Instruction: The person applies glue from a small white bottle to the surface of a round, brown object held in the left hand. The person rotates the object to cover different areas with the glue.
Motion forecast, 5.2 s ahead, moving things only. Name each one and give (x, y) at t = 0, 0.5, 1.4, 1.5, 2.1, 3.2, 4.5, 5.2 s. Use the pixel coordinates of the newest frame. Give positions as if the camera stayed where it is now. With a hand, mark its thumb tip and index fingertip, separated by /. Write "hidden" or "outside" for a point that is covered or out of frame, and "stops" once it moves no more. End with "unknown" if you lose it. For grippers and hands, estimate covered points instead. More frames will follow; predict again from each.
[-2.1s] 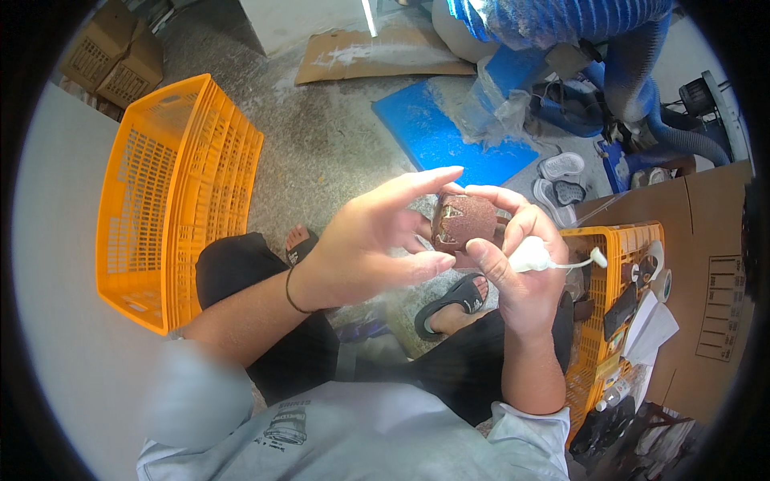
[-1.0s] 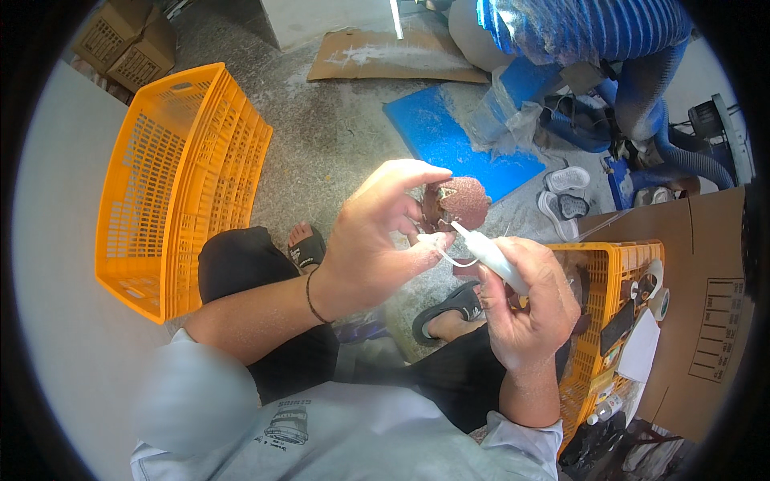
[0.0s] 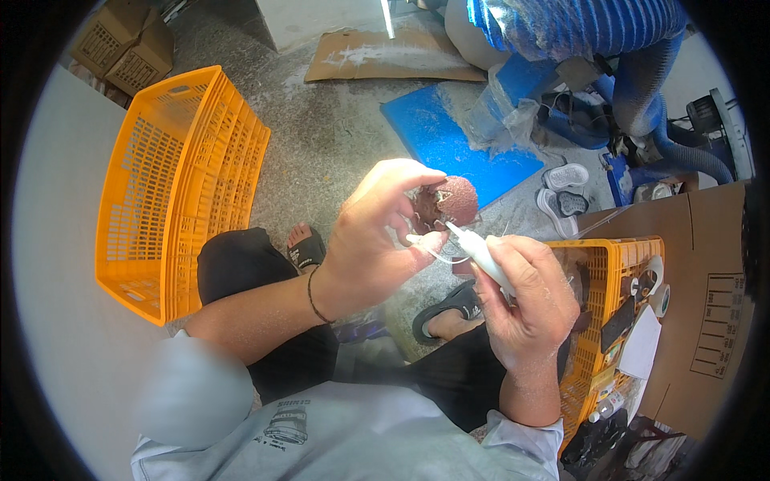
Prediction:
round brown sandpaper-covered head: (448, 202) (449, 207) (473, 231) (473, 231) (471, 235) (436, 224) (428, 219) (454, 227)
small white glue bottle: (484, 257) (520, 243) (515, 268) (515, 268) (510, 276) (480, 253) (467, 238) (499, 258)
left hand: (432, 239)/(441, 177) (434, 244)/(443, 181) (441, 266)/(463, 200) (442, 265)/(464, 199) (437, 265)/(464, 205) (415, 245)/(440, 198) (405, 230)/(419, 193) (435, 251)/(458, 200)
right hand: (476, 268)/(493, 244) (480, 263)/(504, 238) (464, 261)/(499, 263) (463, 261)/(498, 263) (455, 265)/(496, 267) (433, 247)/(464, 252) (437, 236)/(429, 212) (448, 253)/(483, 252)

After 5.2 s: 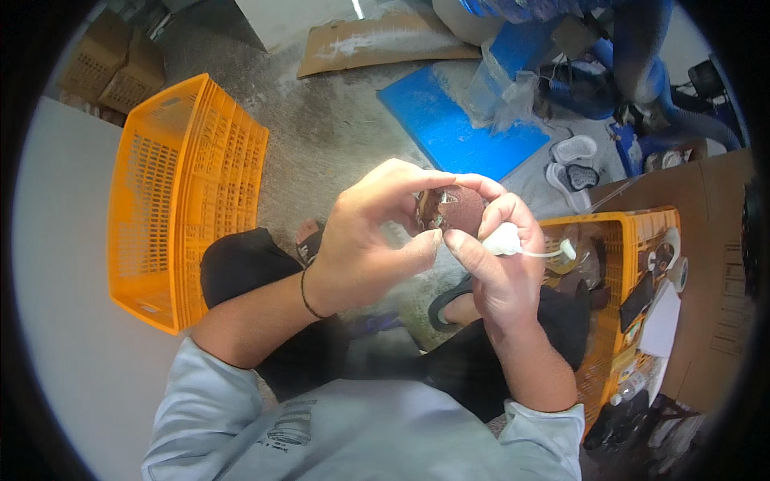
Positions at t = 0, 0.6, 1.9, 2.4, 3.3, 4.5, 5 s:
round brown sandpaper-covered head: (451, 210) (455, 216) (464, 210) (445, 197) (436, 180) (436, 186) (442, 186)
small white glue bottle: (503, 240) (508, 253) (524, 253) (545, 225) (478, 237) (473, 238) (510, 232)
left hand: (433, 237)/(452, 180) (430, 246)/(456, 184) (443, 250)/(458, 173) (438, 232)/(442, 164) (426, 220)/(427, 153) (427, 222)/(434, 160) (433, 224)/(434, 159)
right hand: (447, 239)/(485, 235) (448, 249)/(489, 244) (462, 242)/(503, 241) (489, 238)/(530, 213) (472, 250)/(480, 214) (482, 265)/(476, 217) (494, 255)/(506, 220)

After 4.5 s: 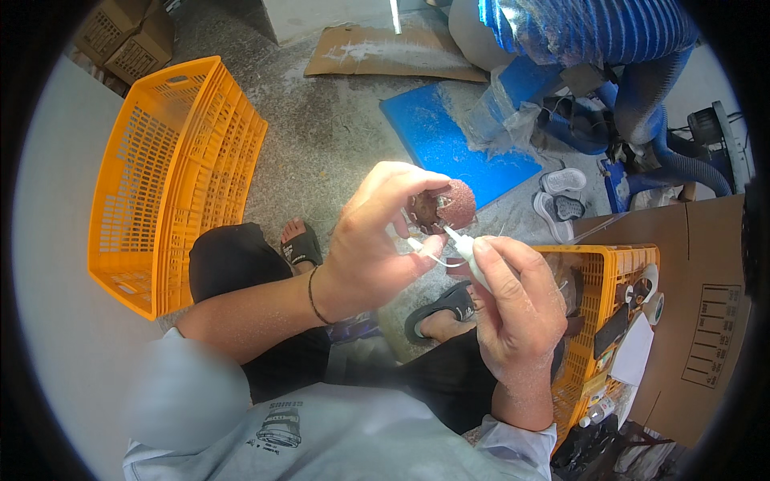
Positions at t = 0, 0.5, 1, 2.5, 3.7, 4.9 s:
round brown sandpaper-covered head: (443, 206) (449, 207) (466, 227) (462, 224) (456, 217) (454, 216)
small white glue bottle: (474, 259) (507, 257) (511, 252) (498, 257) (492, 245) (489, 241)
left hand: (429, 238)/(446, 181) (434, 241)/(446, 180) (444, 266)/(459, 193) (435, 255)/(458, 200) (435, 245)/(453, 186) (435, 243)/(452, 185)
right hand: (478, 284)/(481, 240) (489, 276)/(506, 246) (466, 256)/(498, 240) (456, 257)/(488, 244) (453, 245)/(483, 239) (451, 242)/(479, 238)

